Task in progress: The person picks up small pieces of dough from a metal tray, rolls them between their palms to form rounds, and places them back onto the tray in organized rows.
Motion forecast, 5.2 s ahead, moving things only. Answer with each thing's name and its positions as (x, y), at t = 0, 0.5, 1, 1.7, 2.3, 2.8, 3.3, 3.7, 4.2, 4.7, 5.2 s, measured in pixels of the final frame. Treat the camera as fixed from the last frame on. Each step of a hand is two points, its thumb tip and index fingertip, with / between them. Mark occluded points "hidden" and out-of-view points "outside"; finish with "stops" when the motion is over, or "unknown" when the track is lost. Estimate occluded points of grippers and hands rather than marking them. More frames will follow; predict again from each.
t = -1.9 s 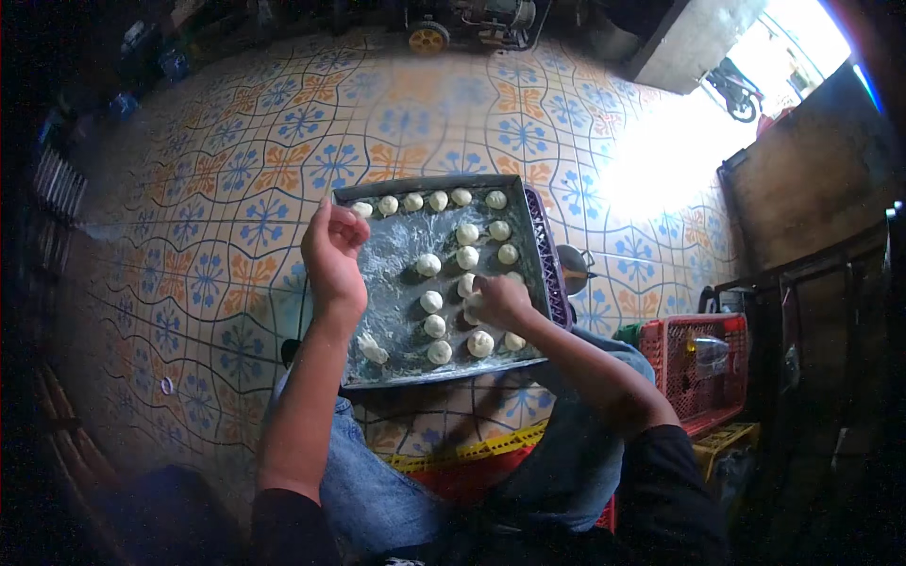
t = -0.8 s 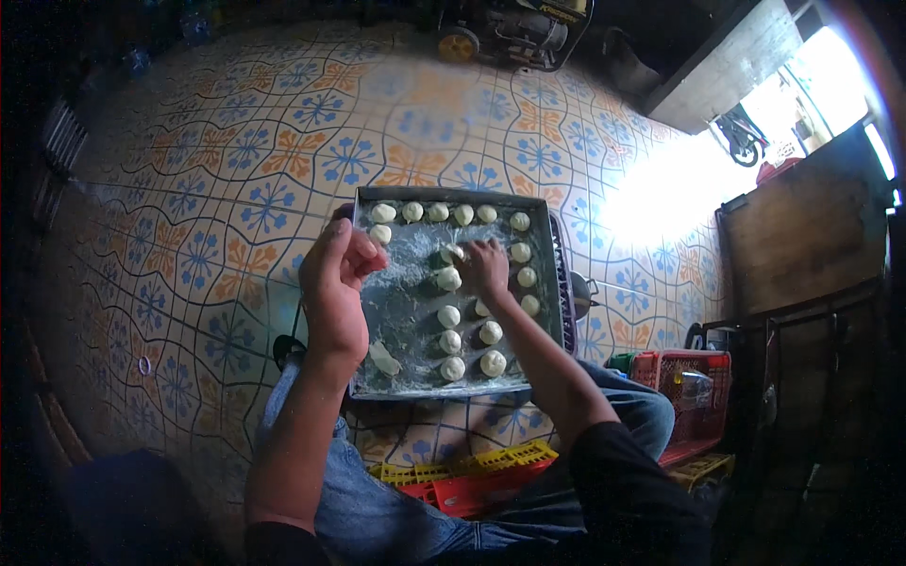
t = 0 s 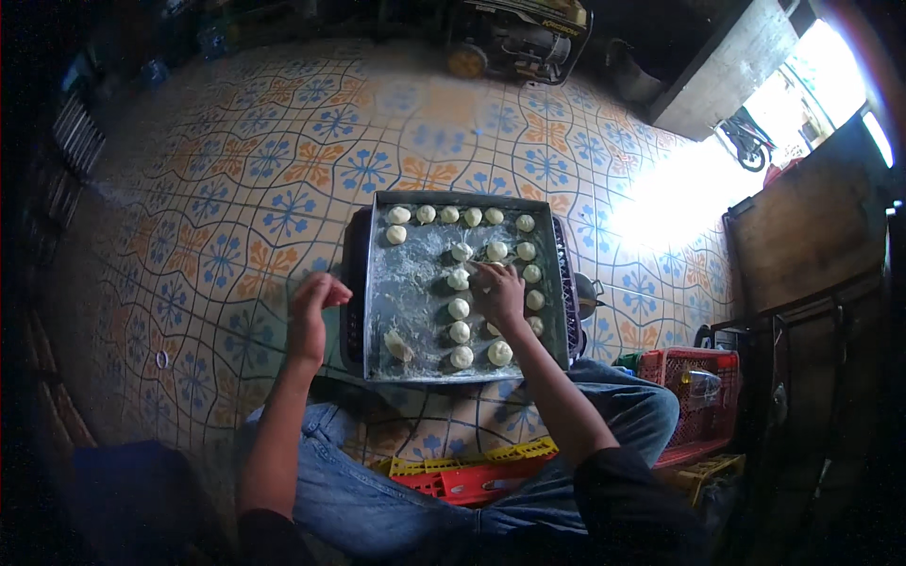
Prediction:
soft irregular dough piece: (398, 345) (397, 349) (421, 368) (460, 396) (435, 429) hidden hidden hidden (475, 421) (472, 418) (469, 415)
small dough ball: (396, 235) (396, 235) (396, 235) (396, 235) (396, 235) (396, 235) (396, 235) (396, 235) (396, 235) (399, 234) (403, 296)
left hand: (326, 276)/(340, 293) (393, 354)/(404, 341) (483, 454)/(497, 424) (442, 390)/(460, 386) (442, 401)/(439, 419) (506, 415)/(473, 394) (486, 444)/(489, 406) (451, 378)/(492, 370) (396, 237)/(391, 235) (399, 239)/(391, 233) (406, 301)/(401, 296)
right hand: (473, 284)/(476, 264) (485, 403)/(480, 385) (471, 420)/(460, 418) (473, 414)/(470, 390) (480, 407)/(491, 375) (517, 412)/(478, 391) (518, 503)/(506, 443) (484, 425)/(480, 405) (474, 396)/(453, 405) (478, 398)/(459, 405) (480, 393)/(458, 397)

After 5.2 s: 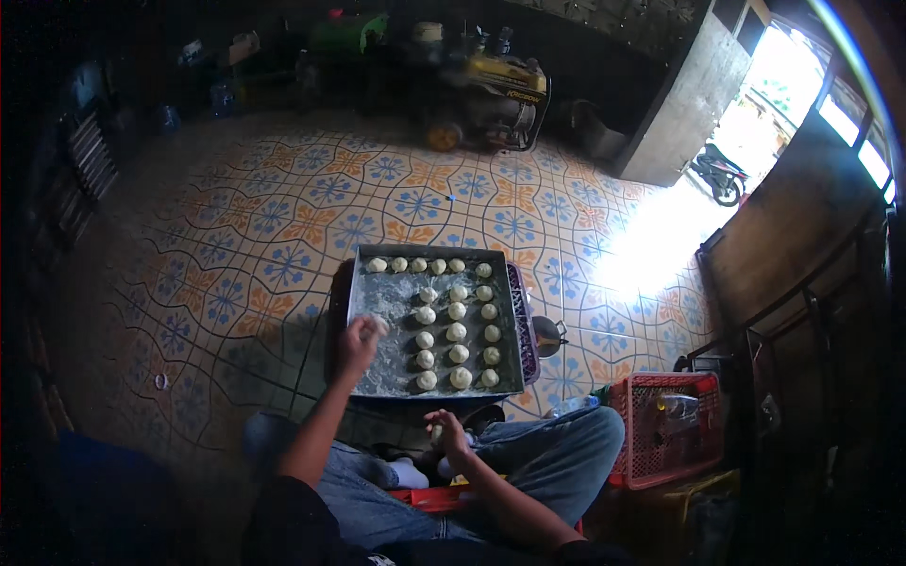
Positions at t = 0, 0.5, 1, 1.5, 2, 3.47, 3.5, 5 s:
soft irregular dough piece: (436, 433) (427, 430) (427, 435) (439, 418) (414, 419) (425, 425) (424, 423) hidden
small dough ball: (379, 327) (416, 419) (421, 432) hidden hidden (395, 297) stops
left hand: (381, 330)/(378, 327) (425, 422)/(423, 395) (430, 431)/(426, 427) (421, 411)/(421, 420) (404, 393)/(403, 407) (413, 399)/(436, 395) (413, 399)/(434, 394) (475, 440)/(479, 424)
right hand: (444, 411)/(426, 416) (428, 429)/(416, 437) (432, 426)/(421, 433) (459, 412)/(460, 419) (430, 415)/(425, 428) (427, 427)/(428, 412) (427, 427)/(429, 412) (488, 401)/(452, 391)

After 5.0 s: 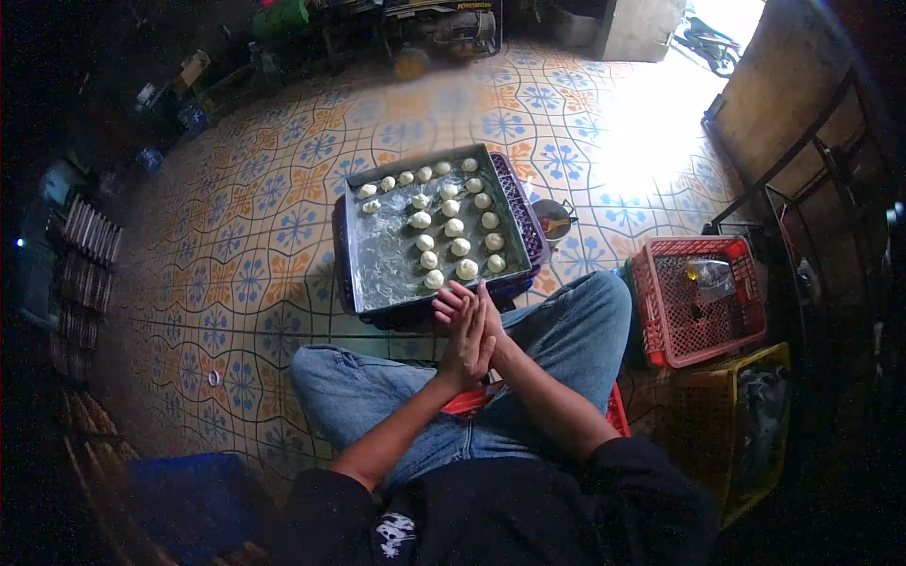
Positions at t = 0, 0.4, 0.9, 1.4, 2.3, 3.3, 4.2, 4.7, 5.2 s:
soft irregular dough piece: hidden hidden (460, 322) hidden hidden hidden (451, 309) (469, 302) (455, 299)
left hand: (470, 322)/(473, 306) (463, 302)/(458, 304) (448, 304)/(451, 313) (460, 289)/(455, 293) (448, 286)/(443, 294) (433, 295)/(429, 298) (469, 306)/(453, 293) (465, 315)/(450, 296) (414, 294)/(443, 290)
right hand: (481, 283)/(446, 282) (464, 291)/(450, 315) (474, 297)/(451, 309) (462, 293)/(455, 319) (450, 299)/(442, 298) (443, 297)/(426, 314) (469, 285)/(436, 298) (475, 281)/(458, 297) (461, 288)/(450, 292)

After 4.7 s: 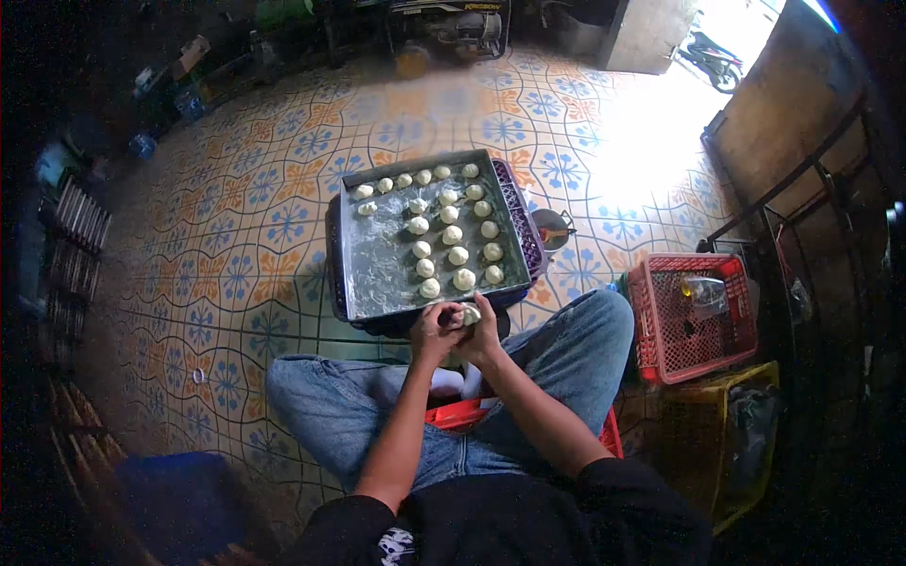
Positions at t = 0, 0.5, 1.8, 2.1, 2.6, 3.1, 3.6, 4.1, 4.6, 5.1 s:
soft irregular dough piece: (469, 314) (455, 312) (438, 334) (451, 328) (473, 318) hidden hidden hidden (437, 334) (411, 322)
left hand: (463, 327)/(448, 307) (412, 304)/(442, 300) (422, 310)/(444, 306) (434, 314)/(454, 306) (450, 314)/(470, 310) (438, 319)/(454, 314) (445, 325)/(457, 316) (445, 316)/(460, 314) (452, 331)/(443, 314) (430, 319)/(417, 309)
right hand: (475, 293)/(457, 309) (461, 300)/(450, 304) (445, 312)/(426, 308) (440, 321)/(440, 300) (489, 291)/(473, 283) (442, 329)/(432, 318) (449, 322)/(443, 315) (444, 317)/(449, 296) (450, 313)/(434, 303) (424, 343)/(417, 319)

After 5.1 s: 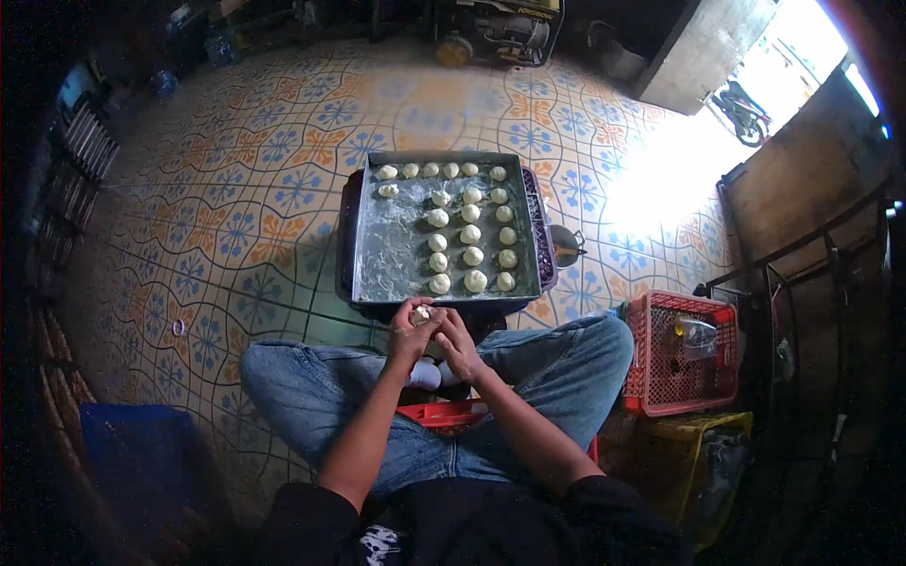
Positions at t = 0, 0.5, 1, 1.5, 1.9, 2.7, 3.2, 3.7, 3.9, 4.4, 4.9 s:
soft irregular dough piece: (420, 314) (409, 311) (424, 312) (429, 321) (429, 325) (443, 316) (450, 313) (436, 325) (440, 323) (443, 342) (455, 322)
left hand: (441, 315)/(428, 301) (424, 300)/(426, 305) (432, 311)/(434, 300) (425, 311)/(431, 302) (425, 314)/(432, 311) (436, 312)/(433, 321) (451, 320)/(448, 309) (447, 335)/(439, 300) (459, 345)/(450, 301) (460, 348)/(466, 330) (433, 326)/(442, 305)
right hand: (433, 338)/(428, 313) (432, 333)/(427, 311) (428, 333)/(433, 305) (431, 332)/(439, 311) (427, 335)/(434, 315) (443, 319)/(442, 315) (454, 314)/(450, 315) (438, 323)/(431, 313) (439, 324)/(434, 311) (435, 348)/(425, 336) (445, 321)/(426, 314)

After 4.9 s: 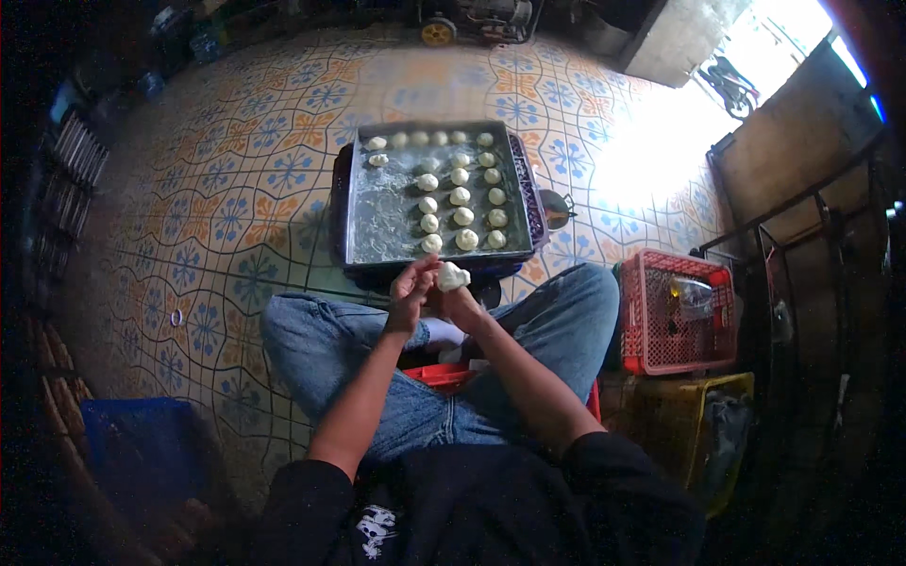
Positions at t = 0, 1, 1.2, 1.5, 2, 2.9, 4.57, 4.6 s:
soft irregular dough piece: (452, 277) (436, 296) (431, 303) (438, 278) (433, 297) (452, 276) (444, 284) (445, 284)
left hand: (429, 276)/(437, 259) (431, 267)/(428, 264) (438, 279)/(426, 283) (449, 283)/(438, 278) (449, 293)/(445, 287) (422, 272)/(423, 267) stops
right hand: (441, 276)/(422, 271) (420, 290)/(432, 265) (424, 296)/(433, 272) (447, 272)/(452, 249) (445, 284)/(447, 262) (445, 263)/(438, 268) (434, 277)/(436, 274) (433, 277)/(436, 274)

